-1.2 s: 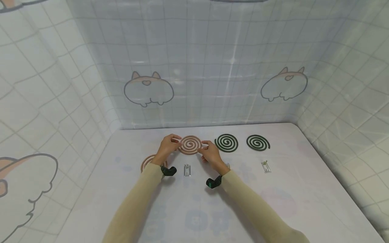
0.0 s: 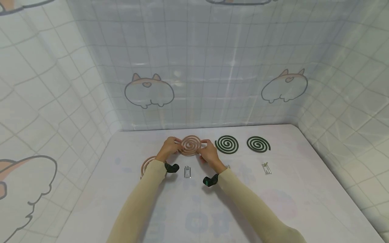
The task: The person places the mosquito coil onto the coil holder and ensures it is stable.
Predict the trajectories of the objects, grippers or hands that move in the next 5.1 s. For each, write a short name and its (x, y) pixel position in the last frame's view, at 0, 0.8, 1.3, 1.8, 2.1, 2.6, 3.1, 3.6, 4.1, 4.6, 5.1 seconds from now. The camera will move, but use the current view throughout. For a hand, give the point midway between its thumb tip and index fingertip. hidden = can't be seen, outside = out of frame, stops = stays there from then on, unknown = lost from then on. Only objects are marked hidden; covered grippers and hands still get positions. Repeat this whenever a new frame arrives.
brown spiral mosquito coil: (191, 144) (190, 143) (190, 141) (190, 139) (190, 140) (188, 142) (187, 144) (186, 147) (186, 149) (186, 153) (186, 157)
left hand: (177, 145) (176, 142) (175, 141) (176, 139) (176, 140) (174, 141) (172, 144) (172, 146) (172, 149) (172, 154) (171, 158)
right hand: (193, 146) (193, 142) (193, 142) (194, 141) (193, 142) (192, 142) (191, 145) (190, 147) (192, 150) (191, 153) (191, 157)

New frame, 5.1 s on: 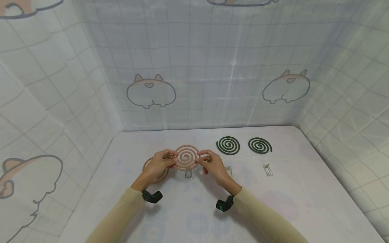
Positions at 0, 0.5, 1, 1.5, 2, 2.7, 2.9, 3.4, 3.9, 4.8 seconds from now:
brown spiral mosquito coil: (187, 157) (186, 161) (187, 164) stops
left hand: (172, 158) (173, 163) (173, 166) stops
right hand: (191, 157) (191, 161) (191, 164) (193, 166) stops

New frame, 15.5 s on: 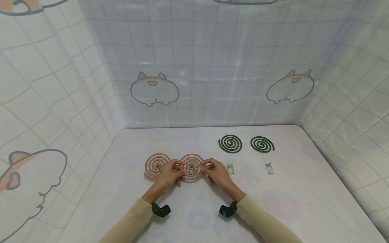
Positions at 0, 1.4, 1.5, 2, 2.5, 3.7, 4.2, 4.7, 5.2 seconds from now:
left hand: (179, 169) (174, 168) (174, 167) (175, 163) (180, 159) (193, 150) (200, 146) (206, 145) (212, 143)
right hand: (195, 168) (199, 167) (200, 166) (203, 163) (207, 160) (219, 153) (224, 151) (230, 148) (235, 147)

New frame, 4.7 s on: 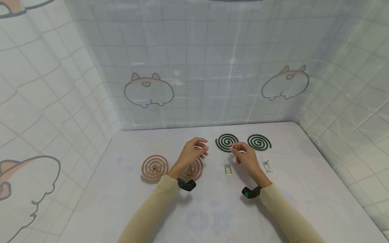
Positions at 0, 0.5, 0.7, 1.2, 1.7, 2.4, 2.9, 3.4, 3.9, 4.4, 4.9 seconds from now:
left hand: (203, 145) (209, 143) (212, 142) (216, 143) (215, 143) (215, 142) (215, 142) (215, 142) (214, 139) (214, 139) (217, 141)
right hand: (227, 148) (232, 146) (232, 145) (235, 143) (235, 142) (232, 145) (233, 143) stops

